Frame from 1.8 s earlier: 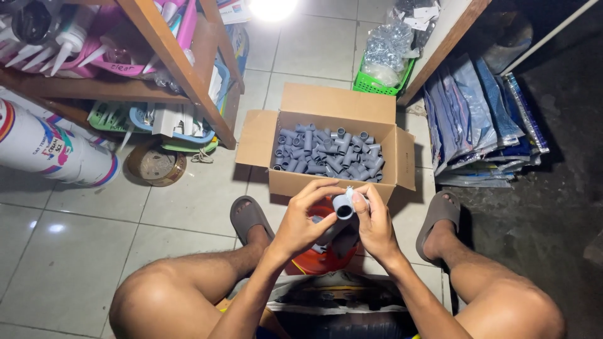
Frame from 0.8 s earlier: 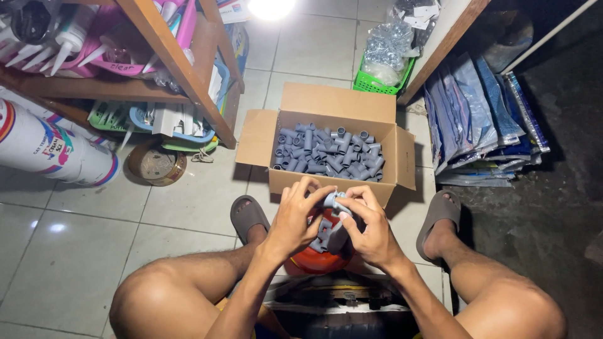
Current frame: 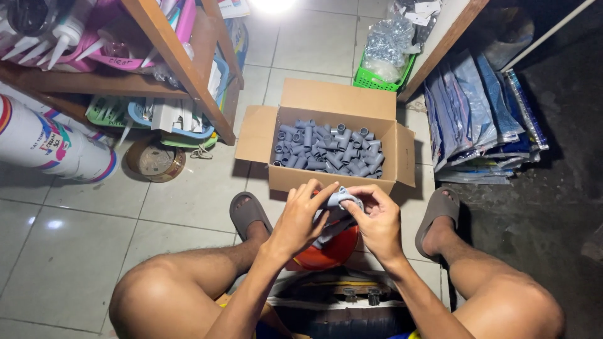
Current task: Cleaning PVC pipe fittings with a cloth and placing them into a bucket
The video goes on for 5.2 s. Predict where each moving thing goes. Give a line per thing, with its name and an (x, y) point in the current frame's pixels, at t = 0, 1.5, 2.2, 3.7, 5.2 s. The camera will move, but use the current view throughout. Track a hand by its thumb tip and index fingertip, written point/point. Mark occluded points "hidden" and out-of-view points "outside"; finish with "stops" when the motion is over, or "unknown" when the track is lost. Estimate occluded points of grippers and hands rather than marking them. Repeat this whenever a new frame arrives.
gray PVC tee fitting: (330, 200) (325, 200) (326, 193) (305, 179) (320, 194)
light gray cloth: (341, 213) (334, 220) (346, 216) (365, 200) (345, 227)
left hand: (326, 214)/(339, 186) (325, 212)/(334, 187) (318, 202)/(333, 187) (320, 186)/(304, 176) (328, 196)/(304, 179)
right hand: (341, 203)/(343, 191) (332, 214)/(332, 198) (339, 209)/(339, 201) (371, 195)/(359, 179) (339, 201)/(342, 191)

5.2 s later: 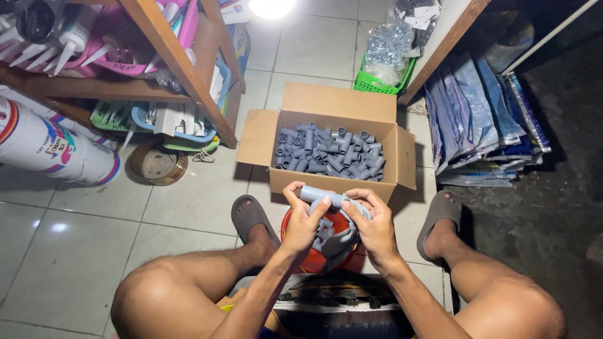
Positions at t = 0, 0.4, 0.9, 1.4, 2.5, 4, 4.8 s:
light gray cloth: (345, 229) (336, 227) (332, 223) (336, 221) (342, 220) (350, 217) (355, 213)
left hand: (328, 198)/(304, 182) (327, 198)/(302, 180) (326, 199)/(303, 181) (318, 196)/(295, 182) (326, 201)/(312, 174) (318, 198)/(323, 176) (324, 208)/(321, 186)
right hand: (339, 203)/(342, 193) (340, 206)/(339, 199) (339, 206)/(355, 188) (322, 222)/(333, 199) (343, 211)/(342, 203) (348, 208)/(347, 196) (353, 205)/(348, 196)

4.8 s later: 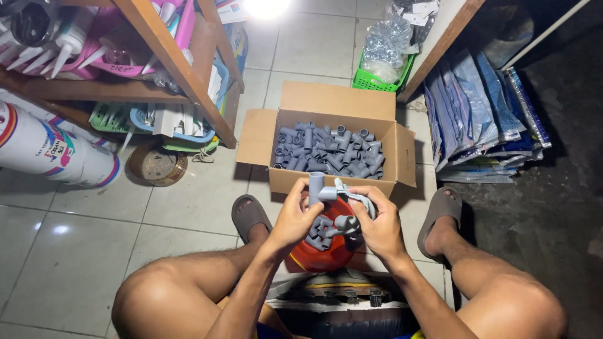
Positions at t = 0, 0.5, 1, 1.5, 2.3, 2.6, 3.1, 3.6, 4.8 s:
gray PVC tee fitting: (319, 189) (319, 193) (321, 196) (317, 196) (318, 197) (319, 199) (310, 197) (310, 197) (328, 203)
light gray cloth: (354, 211) (345, 209) (344, 204) (339, 212) (339, 219) (338, 224) (335, 221) (332, 225) (345, 234)
left hand: (323, 206)/(320, 185) (328, 211)/(322, 188) (337, 206)/(327, 189) (334, 206)/(322, 189) (339, 208)/(324, 190) (344, 209)/(327, 195) (332, 206)/(318, 195) (324, 207)/(317, 193) (315, 211)/(324, 184)
right hand: (353, 203)/(347, 194) (348, 204)/(340, 199) (350, 205)/(343, 194) (340, 213)/(336, 202) (339, 212)/(337, 203) (340, 213)/(342, 207) (329, 225)/(331, 207) (333, 223)/(328, 204) (337, 218)/(333, 210)

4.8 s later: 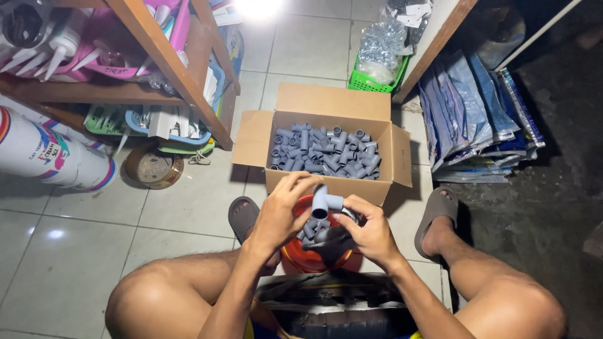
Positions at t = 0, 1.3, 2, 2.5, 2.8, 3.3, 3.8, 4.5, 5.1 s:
gray PVC tee fitting: (324, 202) (329, 202) (303, 180) (315, 188) (318, 186) (318, 188) (328, 198) (327, 206) (332, 200)
light gray cloth: (341, 234) (344, 229) (363, 210) (359, 200) (332, 211) (361, 214) (359, 215) (352, 223) (365, 222)
left hand: (311, 211)/(320, 183) (316, 206)/(327, 187) (307, 194)/(297, 179) (315, 199)/(316, 176) (317, 201)/(322, 183) (318, 200)/(316, 182) (330, 209)/(329, 190) (328, 219)/(336, 201) (333, 214)/(333, 194)
right hand: (334, 218)/(330, 209) (337, 217)/(331, 206) (381, 191)/(375, 192) (368, 196)/(359, 173) (347, 215)/(325, 197) (357, 196)/(359, 196) (374, 193)/(367, 180) (347, 204)/(342, 203) (382, 182)/(374, 183)

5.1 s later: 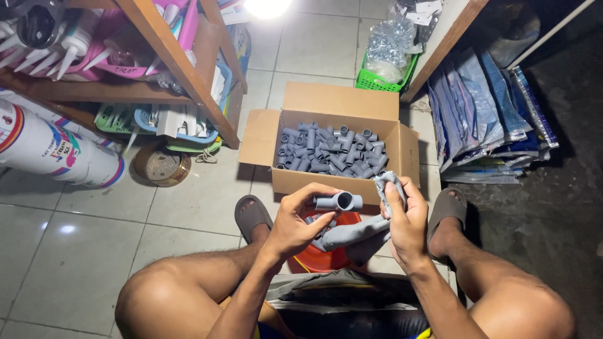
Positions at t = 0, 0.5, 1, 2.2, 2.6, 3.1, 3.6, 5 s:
gray PVC tee fitting: (338, 202) (340, 204) (332, 198) (331, 207) (331, 206) (330, 209) (327, 203) (325, 190)
light gray cloth: (371, 224) (372, 214) (356, 207) (341, 221) (341, 223) (336, 227) (348, 235) (340, 203)
left hand: (339, 216)/(339, 196) (340, 222)/(340, 198) (342, 213)/(339, 190) (326, 215)/(337, 193) (325, 216)/(336, 192) (327, 213)/(336, 197) (309, 190)/(323, 193) (332, 207)/(333, 189)
right hand: (389, 184)/(381, 185) (377, 186)/(376, 181) (358, 199)/(355, 191) (352, 206)/(344, 200) (353, 205)/(348, 200) (336, 219)/(335, 202) (347, 217)/(341, 205) (345, 211)/(339, 203)

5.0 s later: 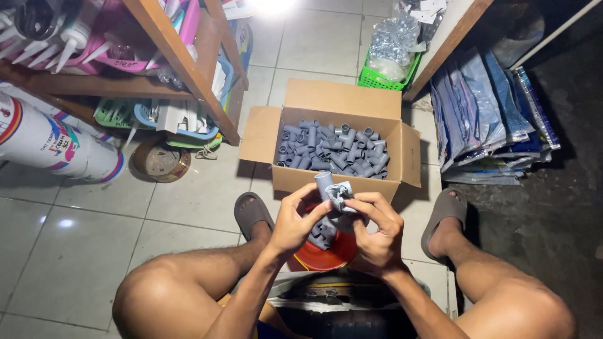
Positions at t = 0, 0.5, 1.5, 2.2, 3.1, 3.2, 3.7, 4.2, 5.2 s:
gray PVC tee fitting: (327, 188) (339, 206) (331, 199) (338, 206) (338, 207) (338, 204) (337, 202) (329, 197) (324, 192)
light gray cloth: (343, 202) (356, 214) (339, 199) (343, 214) (341, 217) (335, 221) (340, 216) (370, 205) (339, 200)
left hand: (334, 205)/(335, 187) (335, 217)/(342, 198) (334, 215)/(328, 184) (335, 217)/(341, 192) (327, 207)/(335, 195) (326, 205)/(332, 192) (325, 218)/(333, 192) (329, 212)/(332, 189) (331, 203)/(325, 180)
right hand: (348, 209)/(341, 201) (348, 211)/(347, 195) (351, 204)/(345, 203) (346, 218)/(342, 186) (349, 220)/(341, 190) (348, 216)/(340, 188) (349, 214)/(339, 190) (373, 187)/(386, 174) (346, 203)/(339, 186)

